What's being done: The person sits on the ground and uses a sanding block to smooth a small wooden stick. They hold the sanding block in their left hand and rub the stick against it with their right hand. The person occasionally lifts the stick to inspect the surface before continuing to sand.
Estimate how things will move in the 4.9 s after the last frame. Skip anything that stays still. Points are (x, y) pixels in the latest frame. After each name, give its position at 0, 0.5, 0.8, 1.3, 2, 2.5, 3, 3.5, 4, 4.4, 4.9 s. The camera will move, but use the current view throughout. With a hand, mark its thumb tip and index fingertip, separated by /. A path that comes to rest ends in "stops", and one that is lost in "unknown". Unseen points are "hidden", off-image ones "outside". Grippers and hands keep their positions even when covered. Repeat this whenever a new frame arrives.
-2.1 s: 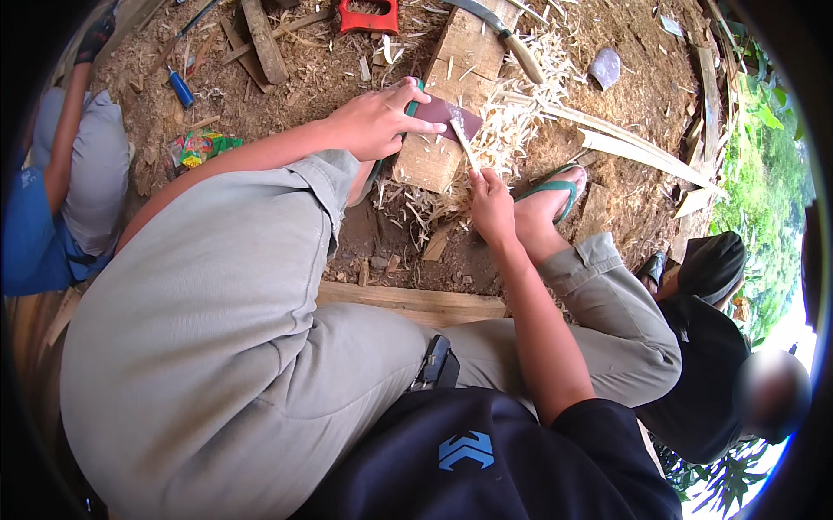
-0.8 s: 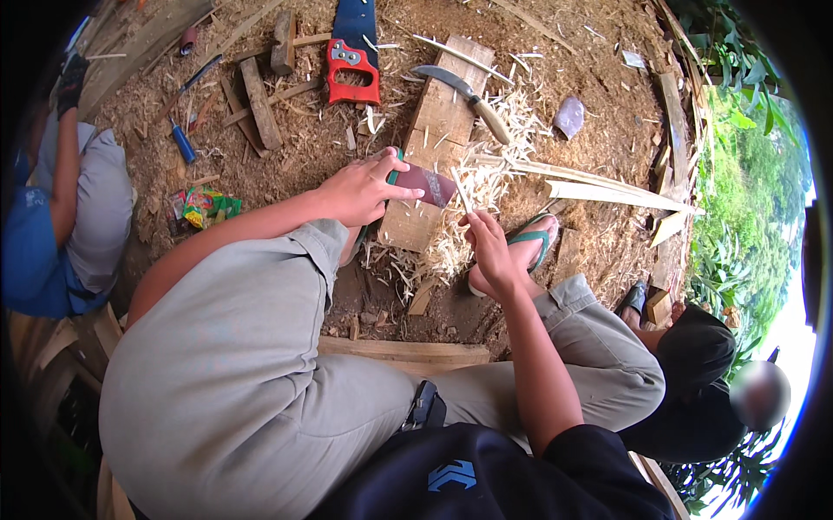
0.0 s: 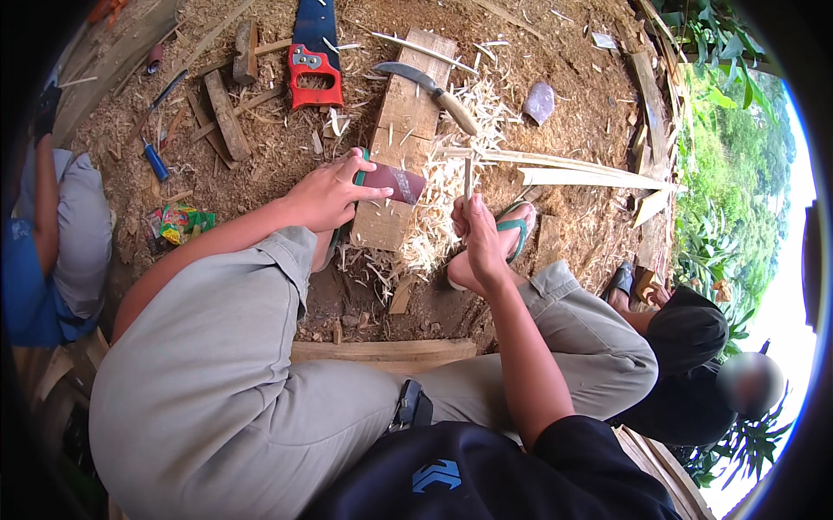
small pale wooden stick: (469, 182) (417, 192) (415, 195) (413, 187) (415, 196) (414, 202) (411, 194) (416, 197) (418, 195) (412, 187) (414, 201)
right hand: (475, 196)/(458, 218) (424, 211)/(426, 222) (421, 214)/(429, 223) (420, 208)/(427, 218) (432, 212)/(434, 228) (426, 216)/(428, 227) (424, 211)/(425, 221) (426, 213)/(430, 223) (427, 209)/(430, 218) (425, 206)/(427, 216) (422, 222)/(430, 234)

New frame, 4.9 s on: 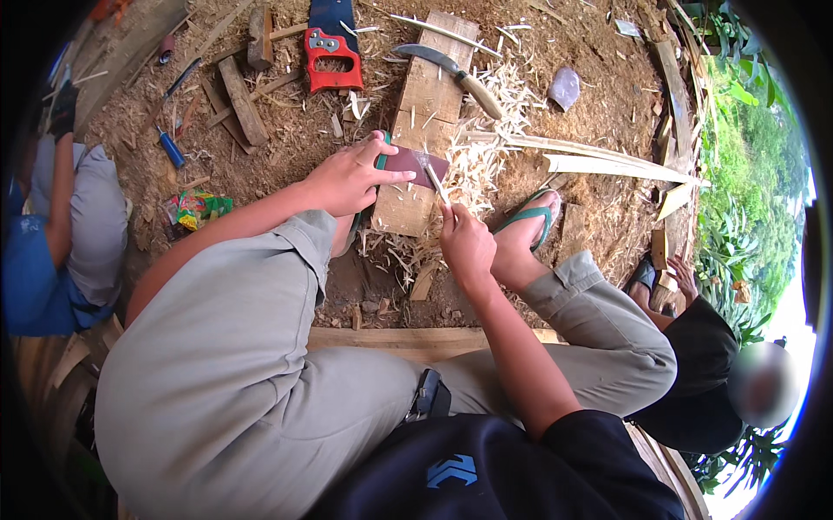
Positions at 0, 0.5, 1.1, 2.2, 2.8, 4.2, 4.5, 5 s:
right hand: (446, 208)/(453, 219) (444, 199)/(448, 211) (448, 203)/(446, 212) (448, 201)/(448, 209) (448, 194)/(449, 206) (451, 199)/(455, 211) (450, 200)/(455, 212) (456, 193)/(454, 203)

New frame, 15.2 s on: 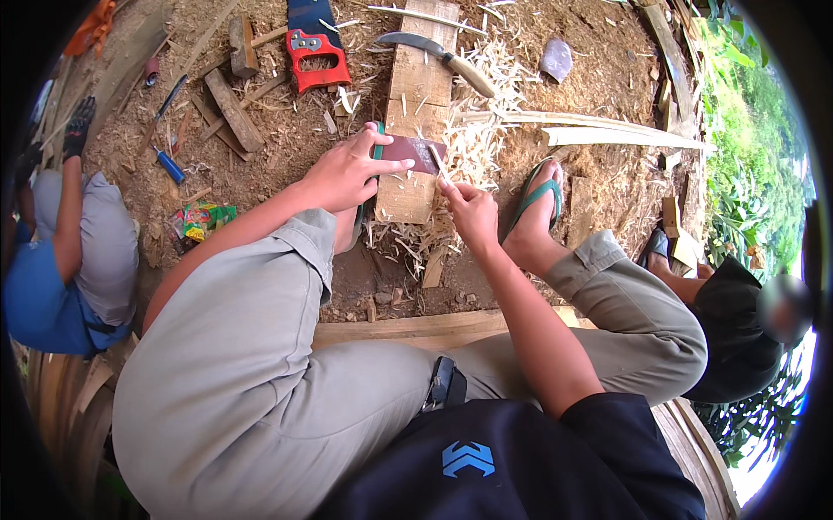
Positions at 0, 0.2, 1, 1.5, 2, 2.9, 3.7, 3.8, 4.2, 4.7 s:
right hand: (444, 184)/(448, 197) (442, 179)/(445, 191) (444, 185)/(448, 197) (443, 187)/(448, 199) (442, 181)/(449, 195) (444, 190)/(448, 202) (448, 184)/(459, 196) (449, 189)/(462, 200) (465, 167)/(464, 186) (460, 178)/(461, 186)

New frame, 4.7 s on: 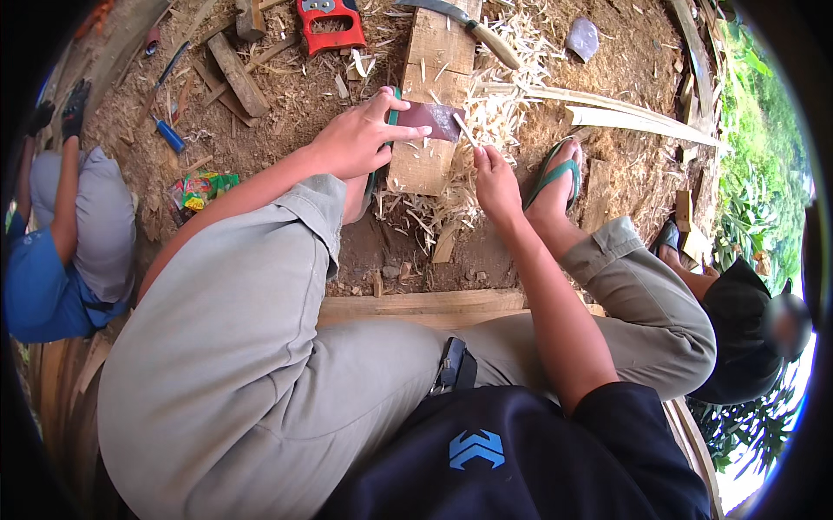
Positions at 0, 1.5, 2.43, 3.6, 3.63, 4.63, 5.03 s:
small pale wooden stick: (467, 133) (459, 139) (461, 133) (461, 129) (459, 124) (486, 137) (466, 125)
right hand: (476, 151)/(476, 159) (466, 153)/(470, 158) (469, 151)/(477, 154) (470, 144)/(472, 156) (470, 140)/(473, 153) (493, 141)/(482, 146) (477, 151)/(479, 143)

